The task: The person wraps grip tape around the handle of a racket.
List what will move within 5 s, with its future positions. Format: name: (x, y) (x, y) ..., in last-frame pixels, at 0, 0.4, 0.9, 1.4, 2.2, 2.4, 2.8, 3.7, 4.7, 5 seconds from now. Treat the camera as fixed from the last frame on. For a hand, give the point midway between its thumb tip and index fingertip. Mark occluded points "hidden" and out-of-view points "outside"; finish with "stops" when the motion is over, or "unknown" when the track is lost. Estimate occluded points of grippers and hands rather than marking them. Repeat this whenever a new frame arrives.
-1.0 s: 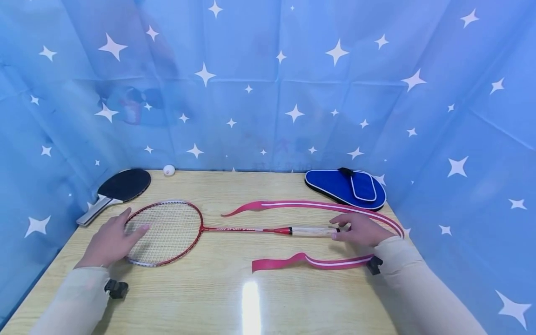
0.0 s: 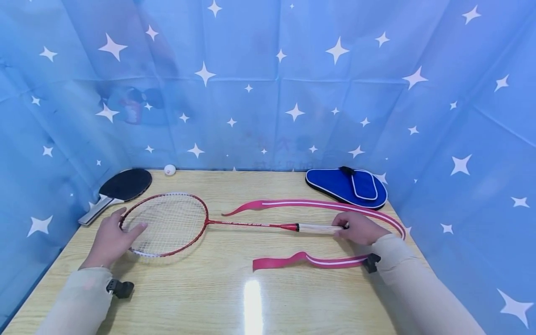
red badminton racket: (216, 222) (217, 215) (218, 205) (213, 193) (209, 187) (207, 183) (195, 176) (174, 177) stops
left hand: (139, 215) (141, 205) (135, 193) (136, 193) (132, 185) (138, 188) (197, 192) (240, 206) (237, 211) (238, 210)
right hand: (340, 233) (344, 230) (338, 225) (332, 223) (321, 232) (317, 228) (304, 226) (282, 234) (292, 259) (300, 248)

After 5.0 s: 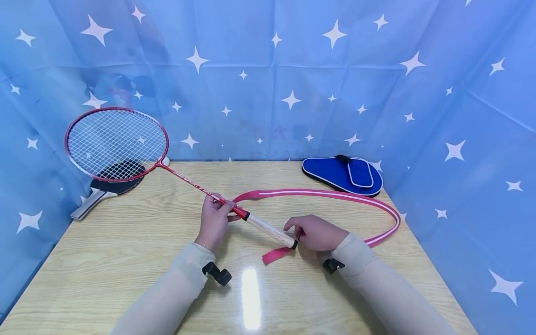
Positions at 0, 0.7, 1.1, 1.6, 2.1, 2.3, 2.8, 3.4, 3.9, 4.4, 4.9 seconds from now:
red badminton racket: (167, 168) (172, 166) (173, 166) (179, 166) (183, 170) (182, 170) (182, 170) (182, 170) (184, 169) stops
left hand: (235, 201) (237, 201) (237, 202) (243, 204) (248, 208) stops
right hand: (298, 237) (301, 240) (304, 229) (287, 209) (272, 211) (269, 212) (261, 219) (261, 222) (258, 220) stops

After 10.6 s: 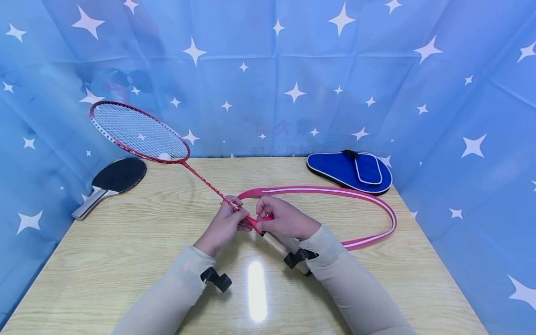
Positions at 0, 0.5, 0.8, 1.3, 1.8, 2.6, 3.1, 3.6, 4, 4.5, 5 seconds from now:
red badminton racket: (189, 168) (189, 169) (190, 166) (189, 165) (190, 164) (195, 162) (194, 161) (194, 161) (199, 159) stops

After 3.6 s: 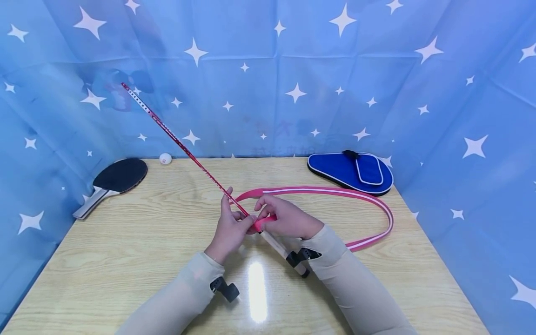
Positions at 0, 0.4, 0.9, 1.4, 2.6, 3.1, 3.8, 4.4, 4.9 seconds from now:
red badminton racket: (195, 161) (200, 160) (200, 160) (202, 157) (207, 155) (204, 155) (190, 165) stops

